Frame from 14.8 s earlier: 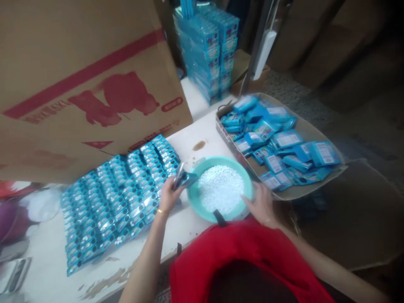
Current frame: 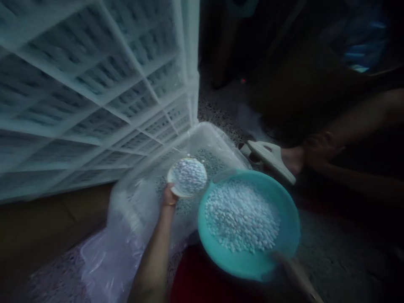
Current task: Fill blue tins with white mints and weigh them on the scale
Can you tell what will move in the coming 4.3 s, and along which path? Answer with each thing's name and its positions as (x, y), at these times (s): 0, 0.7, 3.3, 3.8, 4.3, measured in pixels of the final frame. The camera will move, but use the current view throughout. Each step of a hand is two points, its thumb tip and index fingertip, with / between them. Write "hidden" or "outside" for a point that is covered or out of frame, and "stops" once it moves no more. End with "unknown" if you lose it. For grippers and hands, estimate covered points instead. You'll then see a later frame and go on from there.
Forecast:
teal plastic basin of white mints: (249, 224) (242, 217) (243, 216) (247, 214) (248, 216)
small yellow bowl: (187, 178) (248, 222) (226, 212) (270, 218) (277, 222)
left hand: (177, 180)/(180, 173) (246, 247)/(249, 220) (221, 218)/(205, 190) (261, 241)/(267, 205) (266, 244)/(275, 209)
right hand: (272, 250)/(271, 248) (272, 254)/(270, 249) (273, 252)/(269, 242) (273, 248)/(268, 235) (275, 249)/(268, 235)

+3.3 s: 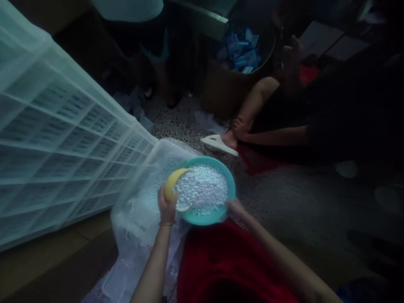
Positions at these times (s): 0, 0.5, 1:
small yellow bowl: (181, 189) (201, 181) (200, 180)
left hand: (176, 192)/(166, 182) (202, 195)/(195, 174) (201, 194)/(193, 174)

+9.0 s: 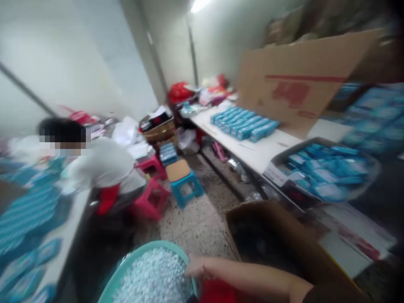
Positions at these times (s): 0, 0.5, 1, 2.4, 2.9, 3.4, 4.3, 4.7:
teal plastic basin of white mints: hidden hidden (217, 148) (255, 136) (262, 135) (266, 136) stops
narrow metal scoop: (246, 147) (246, 147) (246, 147) (246, 147) (245, 140) (244, 133) (241, 142) (251, 152)
blue mint tin: hidden hidden hidden hidden hidden (324, 173) (276, 137) (277, 136)

